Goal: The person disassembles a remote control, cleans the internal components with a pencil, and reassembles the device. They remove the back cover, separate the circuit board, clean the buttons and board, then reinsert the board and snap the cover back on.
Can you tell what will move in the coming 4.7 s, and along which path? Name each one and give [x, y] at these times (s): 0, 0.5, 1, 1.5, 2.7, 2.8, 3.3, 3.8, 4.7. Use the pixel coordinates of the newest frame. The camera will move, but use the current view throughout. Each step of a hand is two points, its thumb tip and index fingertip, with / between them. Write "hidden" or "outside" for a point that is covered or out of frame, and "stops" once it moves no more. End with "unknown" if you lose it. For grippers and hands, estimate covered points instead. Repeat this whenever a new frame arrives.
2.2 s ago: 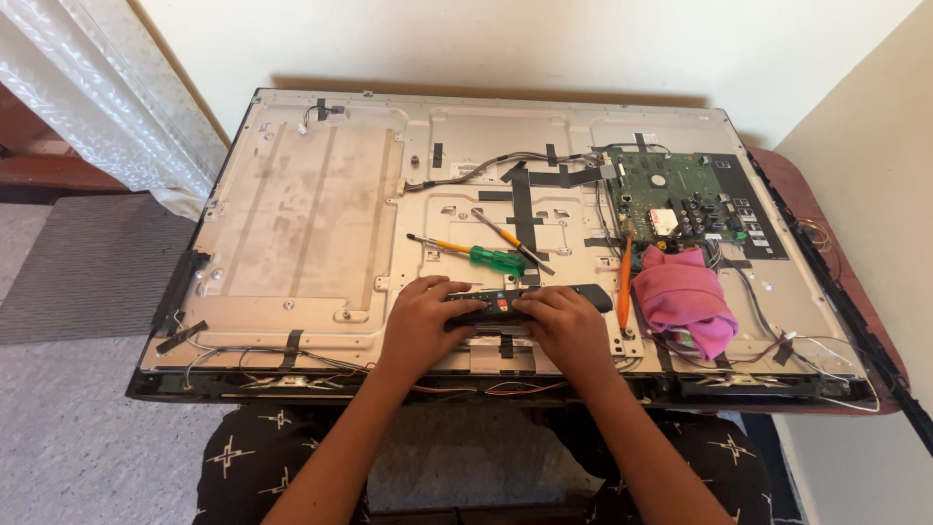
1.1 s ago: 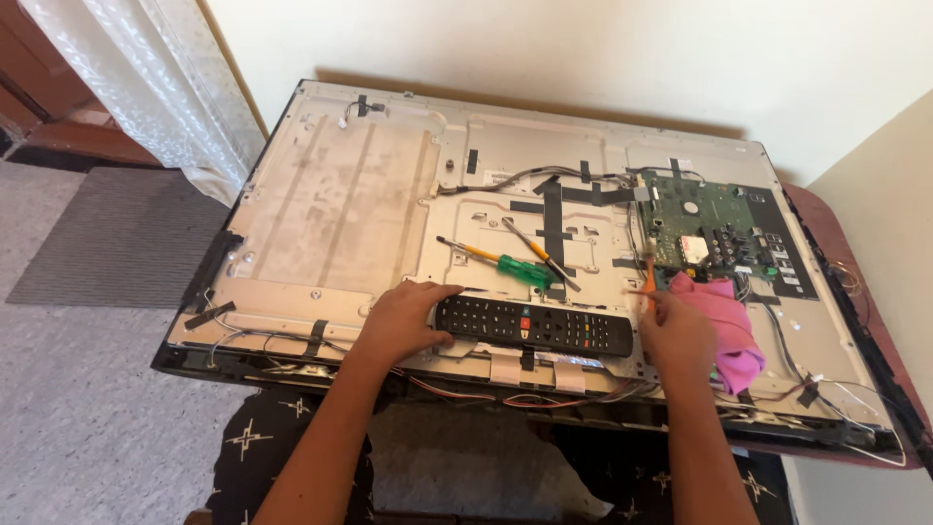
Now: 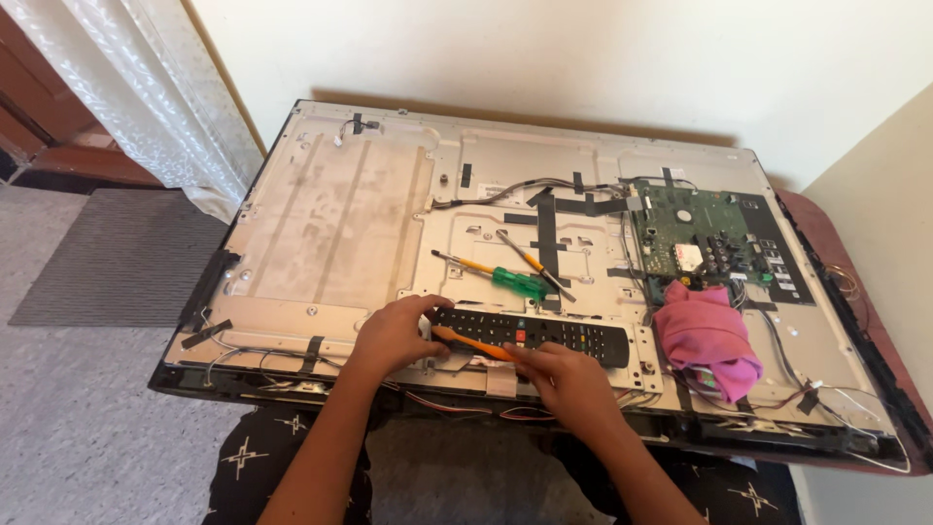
orange toothbrush: [483, 346] [501, 329] [497, 334] [540, 332] [495, 333] [488, 331] [484, 341] [506, 344] [574, 338]
right hand: [522, 364]/[508, 340] [536, 358]/[521, 330] [534, 364]/[520, 335] [586, 350]/[564, 328] [540, 357]/[523, 337] [535, 353]/[517, 334] [530, 363]/[511, 342] [551, 367]/[531, 348] [615, 355]/[597, 337]

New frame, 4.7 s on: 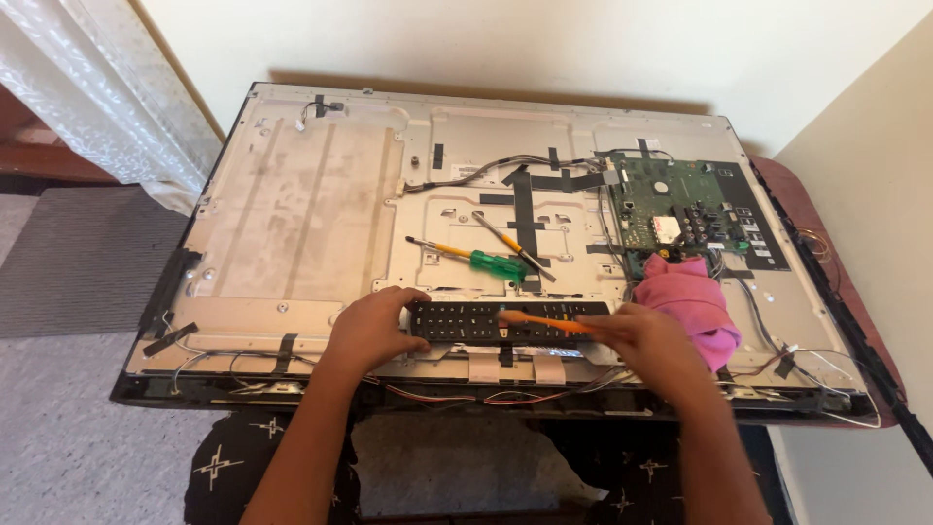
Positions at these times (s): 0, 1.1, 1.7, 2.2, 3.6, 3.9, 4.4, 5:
orange toothbrush: [551, 322] [548, 318] [527, 317] [535, 317] [526, 334] [536, 347] [529, 342] [564, 315]
left hand: [426, 352]/[423, 301] [441, 360]/[439, 292] [454, 350]/[450, 296] [452, 347]/[450, 295] stops
right hand: [593, 337]/[575, 320] [585, 336]/[572, 315] [567, 342]/[549, 314] [576, 343]/[559, 318] [575, 354]/[545, 329] [581, 355]/[556, 334] [574, 353]/[553, 333] [601, 326]/[589, 309]

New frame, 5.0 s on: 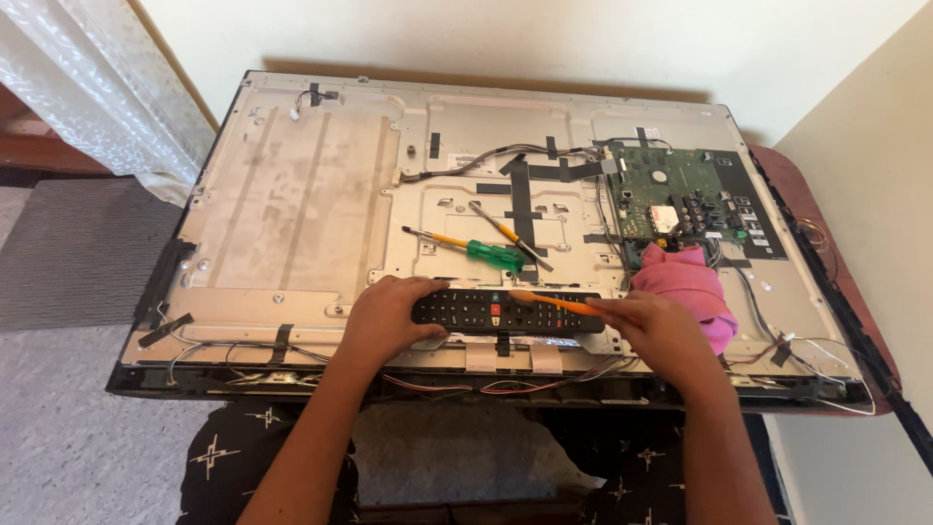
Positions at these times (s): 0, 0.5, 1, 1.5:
orange toothbrush: [561, 303] [554, 303] [544, 304] [531, 315]
left hand: [443, 334]/[442, 284] [444, 334]/[442, 282] [467, 331]/[463, 278] [466, 335]/[465, 283]
right hand: [598, 313]/[587, 297] [596, 316]/[581, 302] [587, 317]/[570, 299] [587, 328]/[556, 309]

